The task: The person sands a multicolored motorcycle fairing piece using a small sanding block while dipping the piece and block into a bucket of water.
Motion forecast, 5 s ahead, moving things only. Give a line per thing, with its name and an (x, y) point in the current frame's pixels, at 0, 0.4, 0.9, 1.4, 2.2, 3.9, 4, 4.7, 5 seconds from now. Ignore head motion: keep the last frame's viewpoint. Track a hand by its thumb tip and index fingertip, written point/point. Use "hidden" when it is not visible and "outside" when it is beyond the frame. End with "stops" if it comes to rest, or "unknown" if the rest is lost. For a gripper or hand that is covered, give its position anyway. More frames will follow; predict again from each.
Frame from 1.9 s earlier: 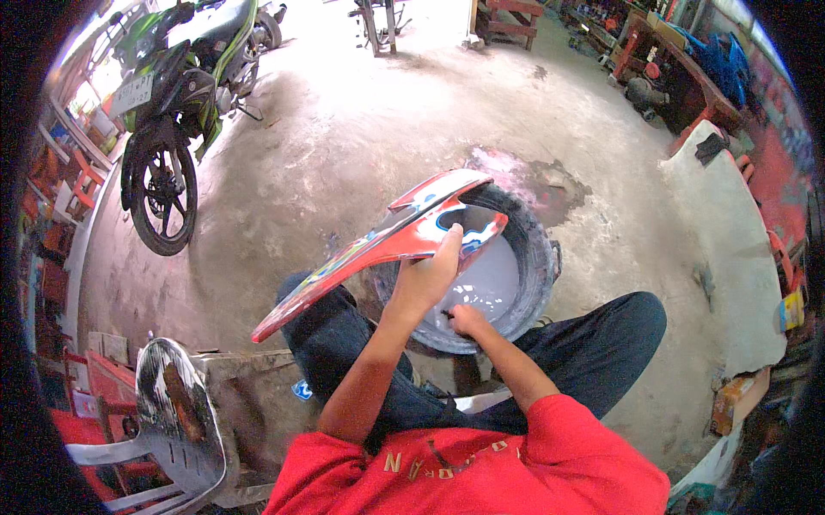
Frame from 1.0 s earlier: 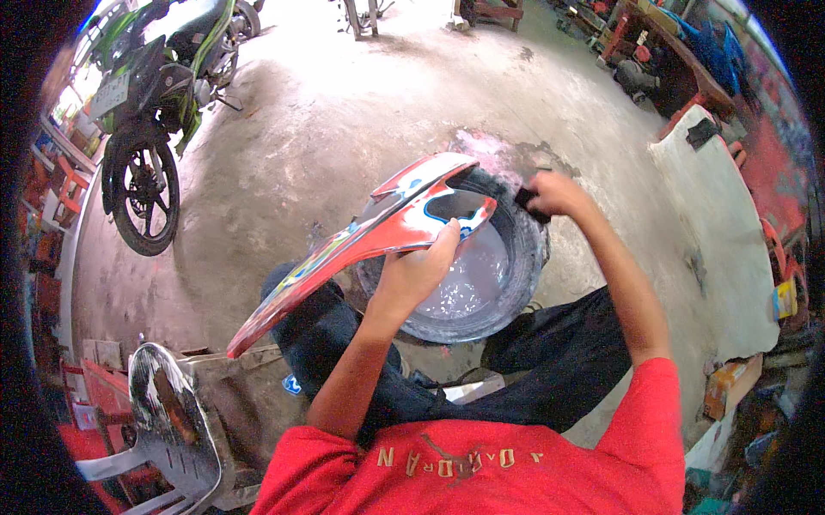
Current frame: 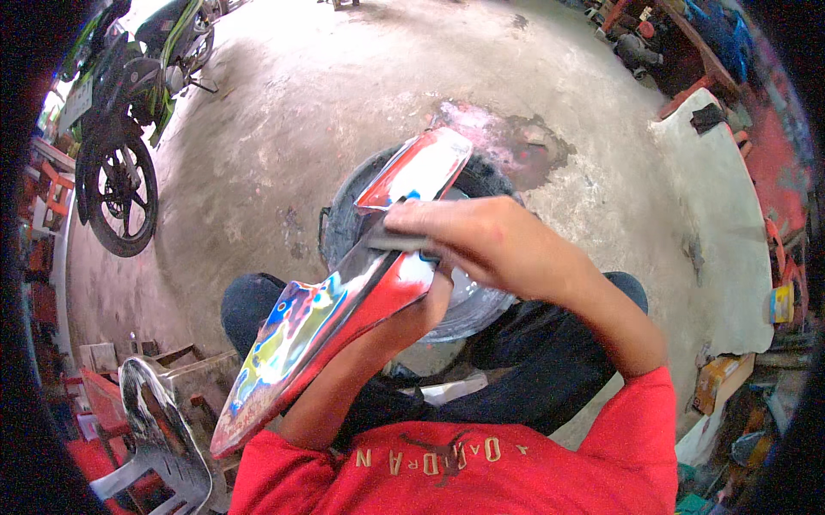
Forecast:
red and white multicolored motorcycle fairing: (355, 277) (349, 273) (350, 270) (338, 268) (345, 267) (333, 252) (332, 253) (336, 257) (329, 260)
small black sanding block: (393, 239) (403, 222) (423, 186) (400, 237) (413, 179) (403, 214) (394, 234) (409, 210) (401, 215)
left hand: (446, 269)/(434, 232) (440, 265)/(431, 238) (438, 266)/(432, 239) (436, 267)/(431, 250) (430, 268)/(437, 244) (420, 248)/(409, 214) (419, 249)/(408, 213) (403, 247)/(416, 232) (355, 221)/(408, 202)
right hand: (444, 229)/(402, 204) (446, 228)/(405, 198) (443, 206)/(410, 179) (437, 233)/(396, 210) (439, 205)/(408, 182) (453, 227)/(408, 191) (446, 238)/(399, 203) (438, 224)/(400, 196) (427, 232)/(395, 203)

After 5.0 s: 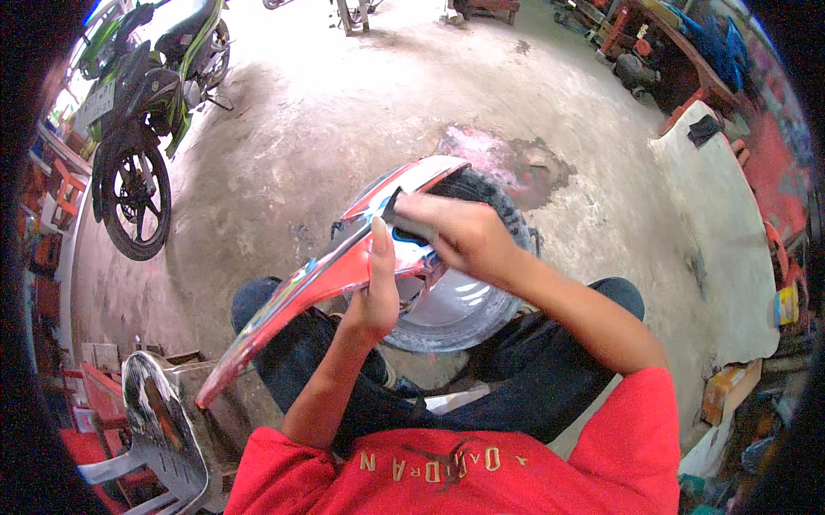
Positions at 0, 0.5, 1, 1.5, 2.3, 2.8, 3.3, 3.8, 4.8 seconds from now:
red and white multicolored motorcycle fairing: (342, 261) (332, 259) (335, 245) (335, 242) (340, 250) (333, 254) (341, 255) (336, 256) (331, 256)
small black sanding block: (407, 221) (408, 251) (412, 217) (421, 188) (410, 208) (406, 248) (411, 199) (413, 199) (405, 214)
left hand: (367, 225)/(414, 212) (353, 211)/(401, 196) (359, 195)/(412, 185) (358, 199)/(402, 186) (361, 203)/(416, 195) (357, 207)/(408, 202) (357, 209)/(414, 196) (355, 207)/(412, 197) (341, 209)/(401, 192)
right hand: (430, 238)/(403, 210) (438, 244)/(399, 219) (441, 226)/(409, 196) (445, 217)/(418, 190) (440, 227)/(404, 200) (436, 241)/(398, 215) (438, 221)/(409, 196) (434, 223)/(403, 199) (432, 234)/(401, 201)

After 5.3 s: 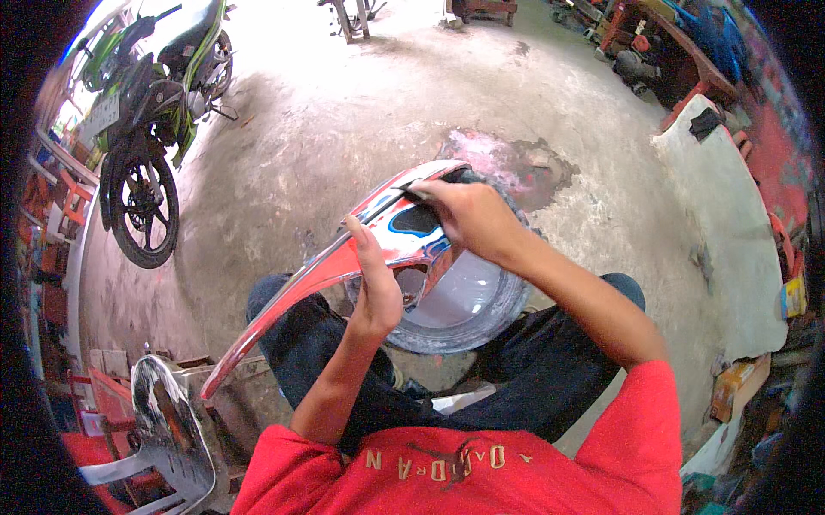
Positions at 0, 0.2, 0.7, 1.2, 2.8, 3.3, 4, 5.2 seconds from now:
red and white multicolored motorcycle fairing: (338, 261) (334, 262) (340, 266) (340, 261) (335, 262) (339, 260) (359, 275) (351, 267)
small black sanding block: (412, 193) (396, 244) (412, 212) (414, 203) (396, 241) (399, 250) (416, 225) (415, 230)
left hand: (338, 223)/(388, 202) (351, 221)/(398, 199) (354, 223)/(355, 203) (349, 226)/(363, 202) (341, 230)/(386, 201) (347, 232)/(392, 210) (463, 278)/(452, 257) (445, 256)/(439, 243)
right hand: (436, 227)/(405, 199) (423, 246)/(390, 220) (440, 233)/(414, 203) (436, 231)/(404, 202) (428, 240)/(395, 216) (425, 241)/(398, 214) (445, 232)/(416, 215) (443, 236)/(403, 214)

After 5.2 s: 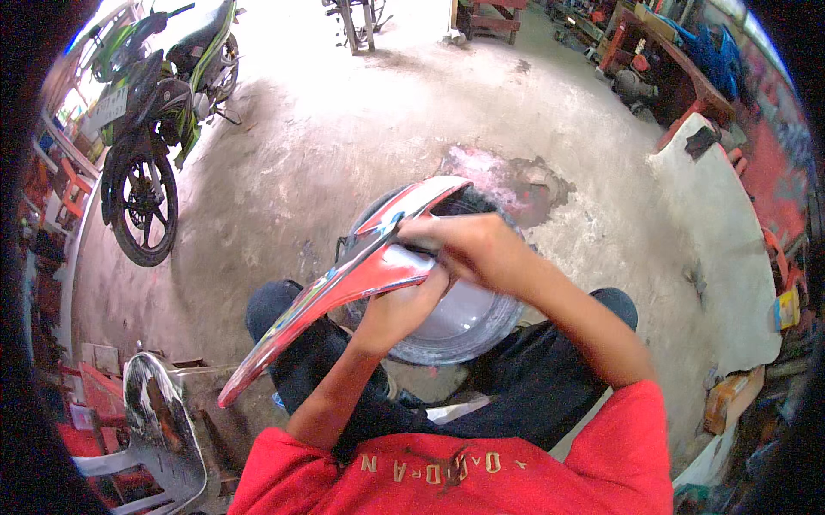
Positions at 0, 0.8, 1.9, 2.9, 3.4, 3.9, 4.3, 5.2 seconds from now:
red and white multicolored motorcycle fairing: (352, 276) (345, 275) (348, 275) (348, 288) (355, 267) (339, 253) (329, 263) (326, 270)
small black sanding block: (415, 242) (394, 255) (411, 231) (393, 273) (451, 206) (487, 199) (463, 296) (454, 278)
left hand: (443, 267)/(437, 256) (440, 266)/(432, 246) (439, 266)/(434, 251) (443, 288)/(438, 260) (444, 267)/(437, 253) (393, 242)/(391, 236) (371, 247)/(374, 243) (371, 259)/(373, 260)
right hand: (441, 249)/(405, 226) (434, 255)/(401, 232) (435, 254)/(401, 225) (431, 275)/(400, 248) (464, 220)/(450, 199) (488, 200)/(484, 209) (457, 299)/(466, 300) (458, 283)/(460, 281)

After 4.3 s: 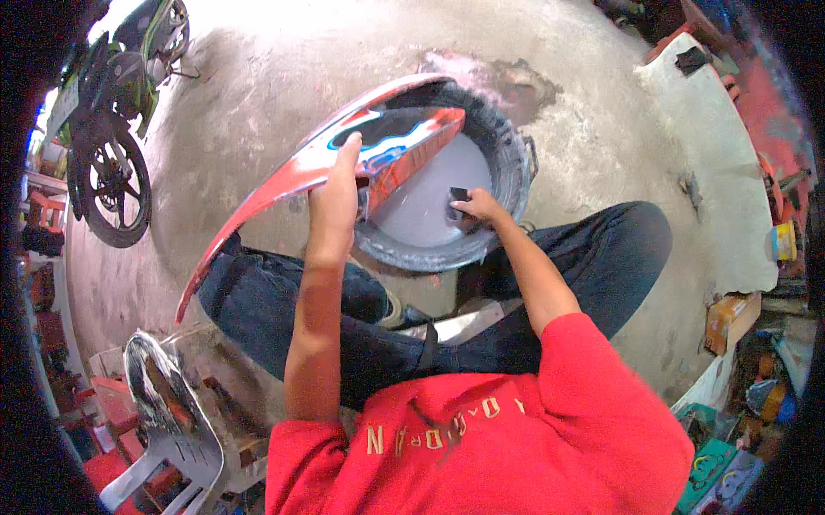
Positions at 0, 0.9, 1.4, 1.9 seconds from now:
red and white multicolored motorcycle fairing: (309, 165) (307, 174) (351, 201) (362, 216)
small black sanding block: (459, 198) (447, 181) (437, 84) (385, 170)
left hand: (356, 136)/(359, 135) (357, 152)/(360, 155) (411, 168)/(408, 163) (424, 183)/(420, 170)
right hand: (452, 202)/(462, 203) (452, 185)/(454, 183) (439, 105)/(442, 89) (414, 186)/(380, 163)

